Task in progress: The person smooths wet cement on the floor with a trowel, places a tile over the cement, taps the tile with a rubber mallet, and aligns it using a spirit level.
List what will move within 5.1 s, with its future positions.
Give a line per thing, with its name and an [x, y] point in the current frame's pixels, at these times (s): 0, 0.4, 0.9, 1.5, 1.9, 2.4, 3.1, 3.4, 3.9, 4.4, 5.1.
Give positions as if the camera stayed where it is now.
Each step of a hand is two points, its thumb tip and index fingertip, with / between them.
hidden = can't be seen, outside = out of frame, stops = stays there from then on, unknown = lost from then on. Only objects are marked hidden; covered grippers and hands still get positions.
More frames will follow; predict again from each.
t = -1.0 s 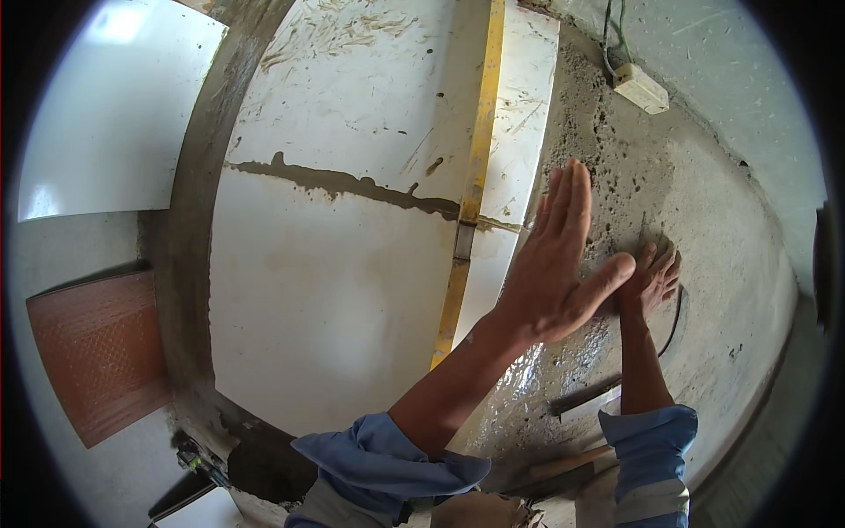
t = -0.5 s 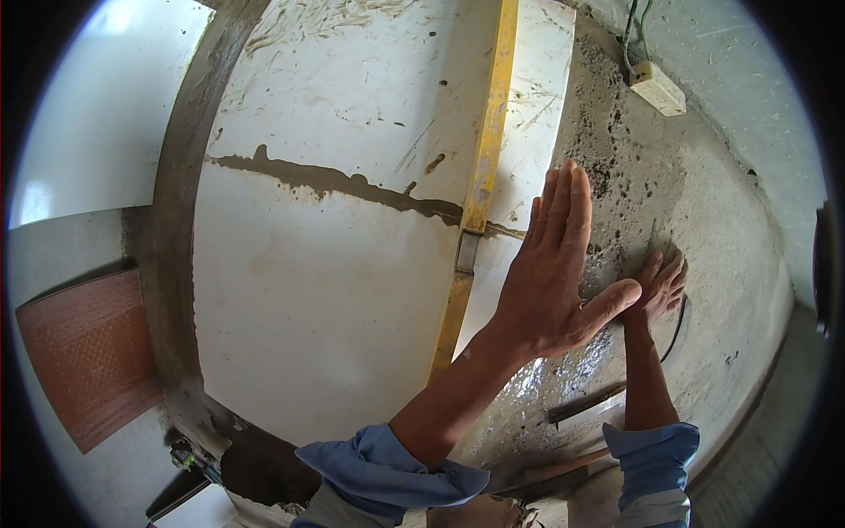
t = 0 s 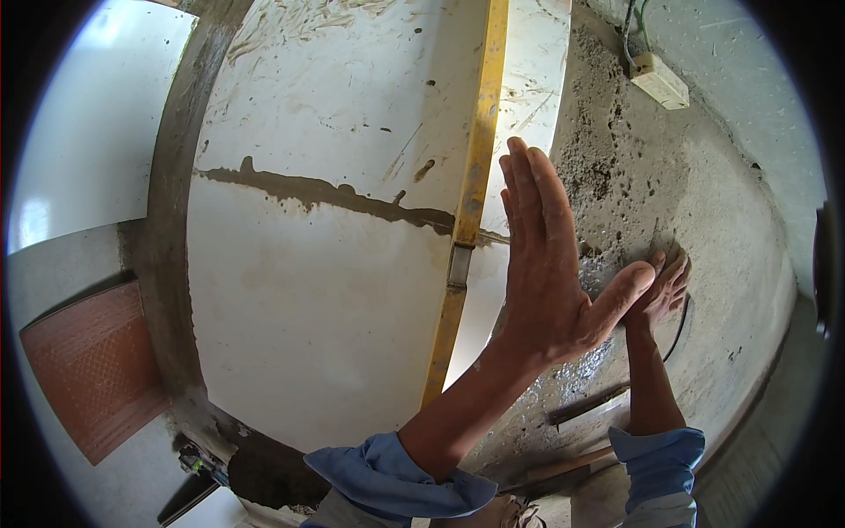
left hand: [647, 278]/[530, 159] [645, 281]/[526, 161] [644, 278]/[524, 162] [639, 264]/[520, 161] [641, 267]/[520, 164] [638, 270]/[520, 166] [634, 285]/[555, 178] [628, 285]/[541, 176] [618, 281]/[527, 177] [609, 282]/[525, 179] [605, 306]/[519, 197]

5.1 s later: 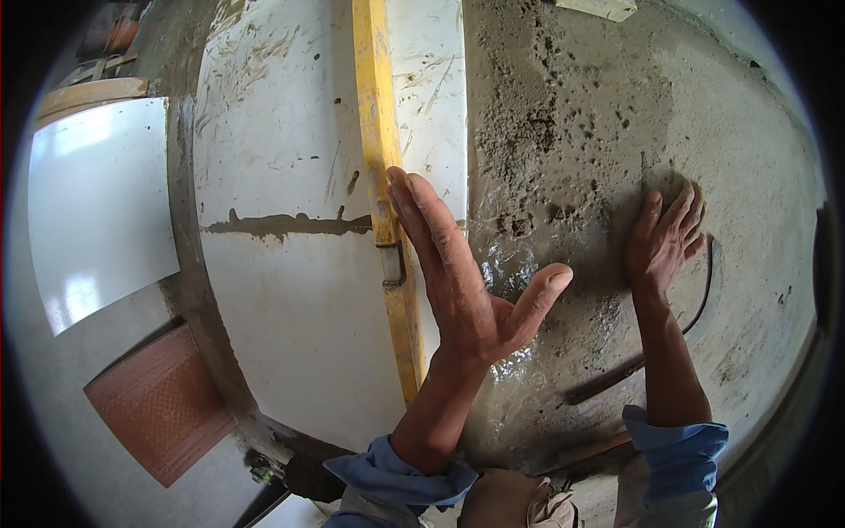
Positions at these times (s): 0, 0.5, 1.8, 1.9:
left hand: [568, 276]/[417, 184] [510, 358]/[477, 307] [432, 407]/[408, 387] [432, 406]/[407, 386]

